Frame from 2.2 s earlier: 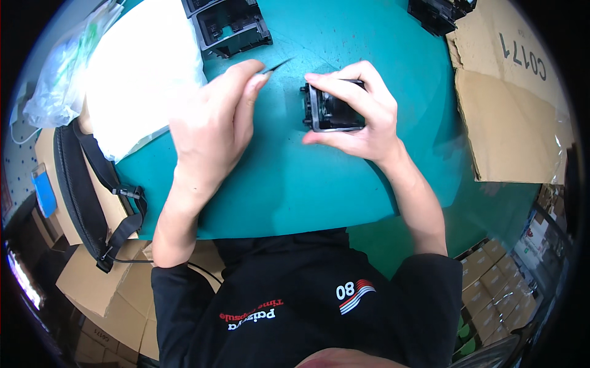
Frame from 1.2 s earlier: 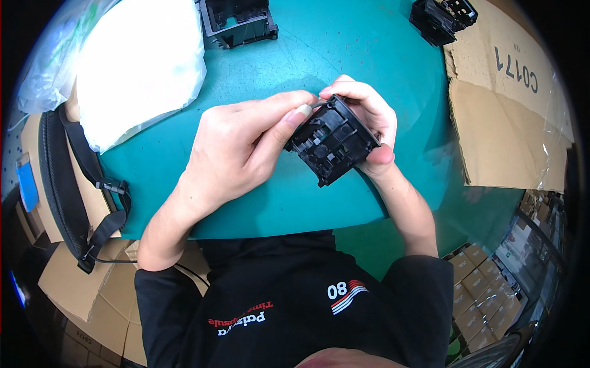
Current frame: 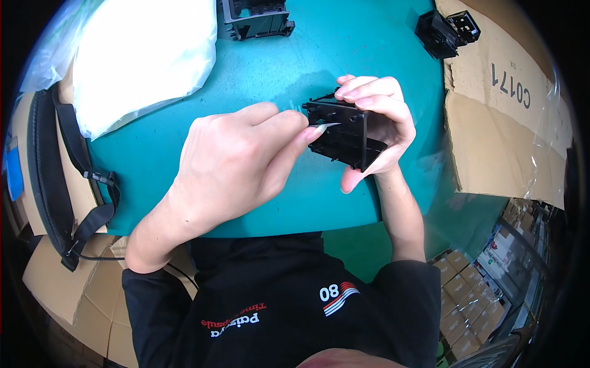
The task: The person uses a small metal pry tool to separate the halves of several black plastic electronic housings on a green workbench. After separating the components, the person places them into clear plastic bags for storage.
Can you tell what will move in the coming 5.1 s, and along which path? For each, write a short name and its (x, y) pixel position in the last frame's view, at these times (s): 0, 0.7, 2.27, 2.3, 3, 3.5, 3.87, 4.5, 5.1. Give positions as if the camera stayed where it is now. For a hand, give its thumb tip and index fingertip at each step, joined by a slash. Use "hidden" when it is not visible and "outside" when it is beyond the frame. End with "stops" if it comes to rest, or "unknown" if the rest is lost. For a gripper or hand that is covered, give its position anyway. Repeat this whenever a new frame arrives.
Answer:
small metal blade tool with taped handle: (312, 128) (302, 137) (312, 125) (312, 125) (316, 128) (318, 133) (305, 118) (266, 156) (269, 163)
black plastic housing: (343, 132) (337, 133) (345, 109) (345, 109) (342, 111) (341, 116) (370, 85) (347, 139) (335, 144)
left hand: (295, 130)/(295, 128) (290, 135)/(283, 129) (301, 126)/(315, 103) (301, 126)/(315, 103) (301, 129)/(314, 108) (306, 135)/(310, 115) (304, 132)/(311, 94) (305, 170)/(317, 109) (288, 170)/(302, 126)
right hand: (332, 194)/(355, 101) (313, 177)/(331, 105) (389, 78)/(336, 72) (387, 77)/(336, 72) (394, 81)/(332, 72) (388, 81)/(318, 76) (381, 97)/(367, 47) (331, 167)/(381, 95) (324, 171)/(370, 107)

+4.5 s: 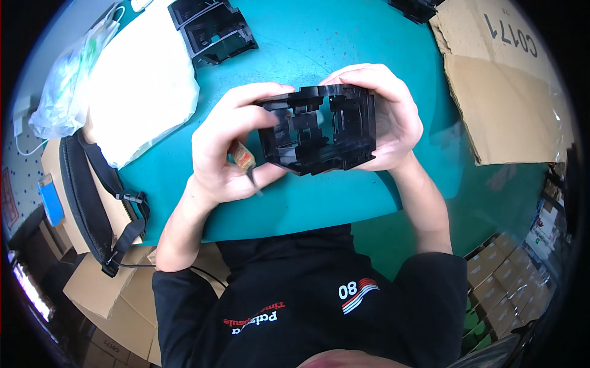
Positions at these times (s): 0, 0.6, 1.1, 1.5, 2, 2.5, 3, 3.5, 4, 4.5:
small metal blade tool with taped handle: (244, 160) (263, 166) (260, 163) (247, 168) (210, 119) (216, 117) (222, 114) (269, 103) (283, 117) (284, 121)
black plastic housing: (318, 129) (314, 136) (317, 138) (316, 138) (246, 80) (214, 39) stops
black plastic housing: (413, 8) (413, 8) (413, 8) (413, 8) (413, 8) outside (319, 63) (338, 81) (326, 88) (323, 90)
left hand: (291, 166)/(277, 109) (284, 169)/(286, 126) (285, 157)/(290, 119) (280, 158)/(277, 127) (235, 110)/(216, 49) (199, 68)/(186, 45) (244, 93)/(235, 93) (259, 107)/(261, 78) (275, 124)/(277, 101) (274, 131)/(273, 116)
right hand: (316, 159)/(337, 77) (309, 164)/(328, 92) (309, 151)/(329, 93) (309, 146)/(330, 96) (354, 55)/(372, 32) (389, 21)/(404, 4) (323, 85)/(341, 18) (320, 110)/(324, 55) (300, 120)/(308, 60) (300, 126)/(307, 66)

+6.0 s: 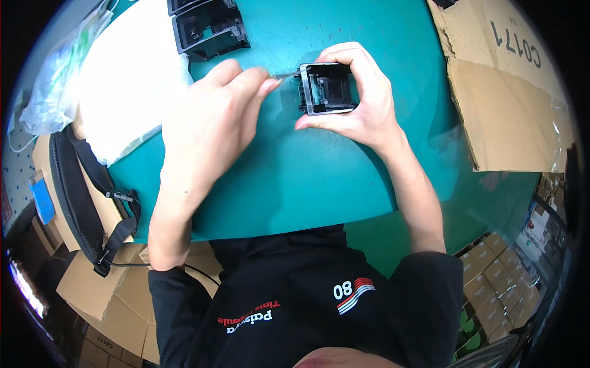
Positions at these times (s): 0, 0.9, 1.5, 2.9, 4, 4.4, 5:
small metal blade tool with taped handle: (275, 78) (295, 94) (288, 108) (287, 134) (298, 122) (298, 125) (283, 116)
black plastic housing: (326, 89) (317, 125) (333, 122) (312, 125) (334, 98) (327, 103) (343, 67)
left hand: (273, 83)/(257, 87) (290, 103)/(299, 86) (274, 111)/(285, 96) (274, 132)/(265, 127) (291, 132)/(291, 104) (287, 128)/(283, 108) (287, 123)/(280, 96)
right hand: (295, 124)/(323, 64) (371, 160)/(311, 67) (388, 174)/(326, 68) (308, 173)/(302, 98) (379, 56)/(310, 65) (367, 59)/(300, 70) (386, 45)/(332, 39)

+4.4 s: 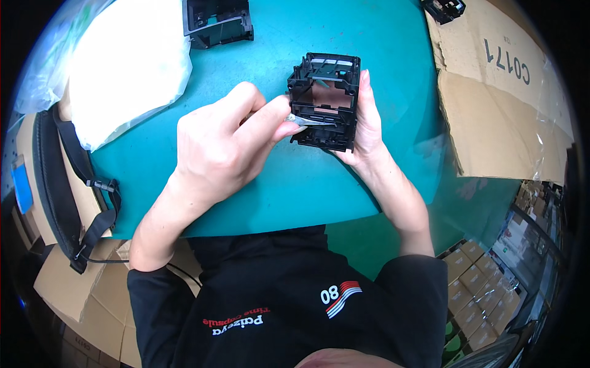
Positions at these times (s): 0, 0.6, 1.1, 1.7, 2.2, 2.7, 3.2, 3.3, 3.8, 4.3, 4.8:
small metal blade tool with taped handle: (295, 120) (282, 109) (290, 105) (240, 142) (251, 151) (216, 116) (224, 72) (229, 78) (234, 119) (265, 97) (282, 107)
black plastic housing: (324, 101) (341, 69) (318, 89) (319, 86) (320, 128) (246, 70) (225, 40) (232, 39) (224, 40) stops
black plastic housing: (443, 8) (443, 8) (443, 8) (443, 8) (443, 8) (443, 8) (443, 8) (448, 7) outside (340, 89) (340, 95)
left hand: (283, 123)/(283, 102) (284, 117)/(282, 89) (282, 113)/(285, 86) (292, 146)/(269, 70) (274, 148)/(287, 107) (235, 99)/(231, 83) (217, 65)/(217, 35) (229, 66)/(223, 30) (244, 79)/(239, 78) (275, 109)/(274, 75) (272, 111)/(279, 86)
right hand: (367, 63)/(298, 68) (383, 52)/(335, 41) (361, 60)/(303, 59) (312, 112)/(366, 40) (305, 155)/(359, 86) (377, 49)/(390, 37) (414, 19)/(433, 16) (417, 6)/(441, 5) outside (328, 109)/(340, 56) (302, 128)/(322, 62)

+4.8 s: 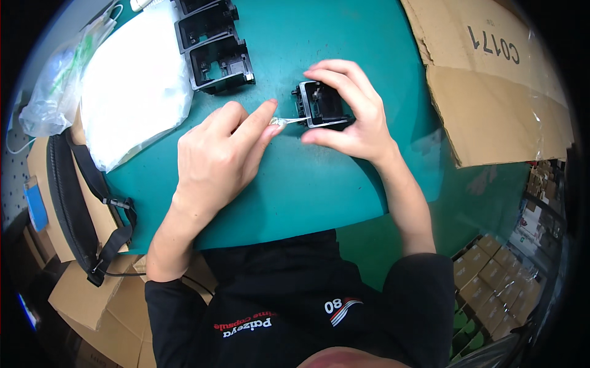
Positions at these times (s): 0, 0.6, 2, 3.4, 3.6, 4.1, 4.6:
small metal blade tool with taped handle: (277, 121) (279, 133) (284, 134) (257, 92) (287, 109) (294, 118) (295, 123)
black plastic housing: (323, 104) (320, 105) (319, 104) (321, 106) (306, 131) (308, 140) (313, 140)
left hand: (269, 125)/(273, 102) (269, 137)/(274, 119) (282, 142)/(268, 143) (256, 98)/(250, 95) (281, 118)/(286, 108) (288, 127)/(292, 117) (280, 129)/(291, 112)
right hand: (299, 139)/(309, 76) (294, 141)/(307, 83) (293, 141)/(306, 84) (294, 147)/(307, 78) (354, 171)/(307, 89) (371, 166)/(304, 95) (375, 186)/(314, 94)

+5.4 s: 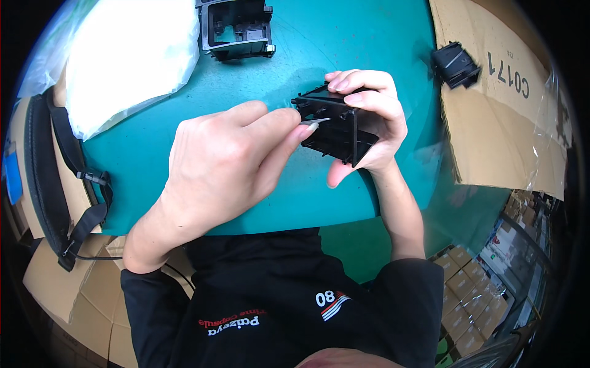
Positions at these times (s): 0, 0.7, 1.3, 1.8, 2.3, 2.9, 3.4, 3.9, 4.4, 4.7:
small metal blade tool with taped handle: (305, 123) (301, 137) (268, 89) (305, 117) (312, 124) (311, 130) (318, 130) (278, 141) (263, 157) (268, 172)
black plastic housing: (334, 126) (332, 128) (333, 138) (355, 97) (341, 107) (339, 113) (344, 112) (325, 122) (346, 145) (334, 151)
left hand: (286, 130)/(288, 124) (273, 143)/(283, 131) (254, 94)/(267, 69) (298, 119)/(302, 104) (294, 124)/(310, 99) (302, 138)/(308, 113) (304, 129)/(308, 108) (309, 148)/(323, 75) (294, 162)/(305, 116) (295, 163)/(313, 131)
right hand: (319, 186)/(343, 98) (310, 181)/(329, 106) (335, 195)/(332, 98) (413, 76)/(349, 65) (386, 74)/(329, 67) (388, 77)/(314, 73) (394, 74)/(316, 68) (304, 146)/(356, 57) (334, 160)/(365, 101) (322, 165)/(357, 109)

